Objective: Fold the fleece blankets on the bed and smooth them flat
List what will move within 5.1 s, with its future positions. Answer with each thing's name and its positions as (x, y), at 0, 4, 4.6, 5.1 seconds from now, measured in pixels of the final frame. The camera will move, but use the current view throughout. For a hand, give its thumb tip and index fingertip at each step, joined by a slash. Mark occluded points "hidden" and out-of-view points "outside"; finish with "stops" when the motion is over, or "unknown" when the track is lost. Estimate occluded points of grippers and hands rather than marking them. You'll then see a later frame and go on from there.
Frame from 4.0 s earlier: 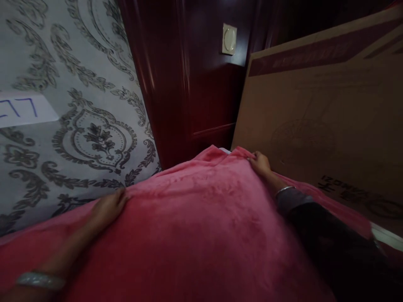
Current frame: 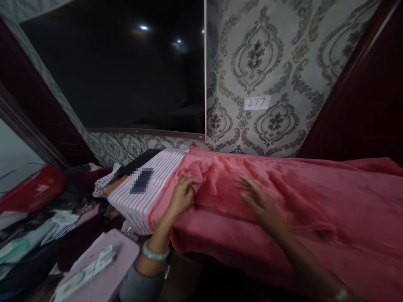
pink fleece blanket: (296, 197) (271, 188) (222, 197) (229, 178)
left hand: (190, 191)/(200, 183) (151, 198)/(153, 186) (158, 204)/(159, 195) (157, 204)/(159, 197)
right hand: (243, 192)/(240, 177) (270, 198)/(263, 191) (193, 162)/(191, 165) (194, 185)/(193, 186)

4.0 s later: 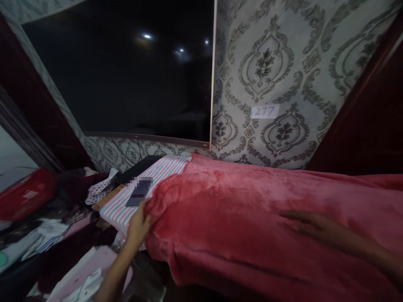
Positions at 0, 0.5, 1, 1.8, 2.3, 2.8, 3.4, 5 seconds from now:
pink fleece blanket: (290, 210) (229, 214) (237, 194) (216, 203) (216, 206) (210, 207) (198, 202) (259, 208)
left hand: (150, 215)/(152, 200) (156, 221)/(158, 210) (156, 222)/(158, 212) (145, 214)/(148, 206) (150, 204)/(153, 196) (151, 205)/(149, 202) (147, 200)/(141, 200) (143, 204)/(139, 200)
right hand: (287, 220)/(277, 210) (196, 172)/(193, 175) (198, 200)/(197, 200) (186, 159)/(188, 160) (191, 149)/(187, 148) (189, 168)/(192, 170) (184, 164)/(184, 165) (268, 252)/(256, 240)

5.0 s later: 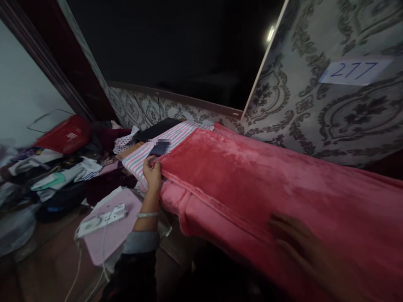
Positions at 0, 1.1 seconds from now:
pink fleece blanket: (290, 197) (335, 227)
right hand: (283, 239)/(271, 224) (288, 245)/(275, 242)

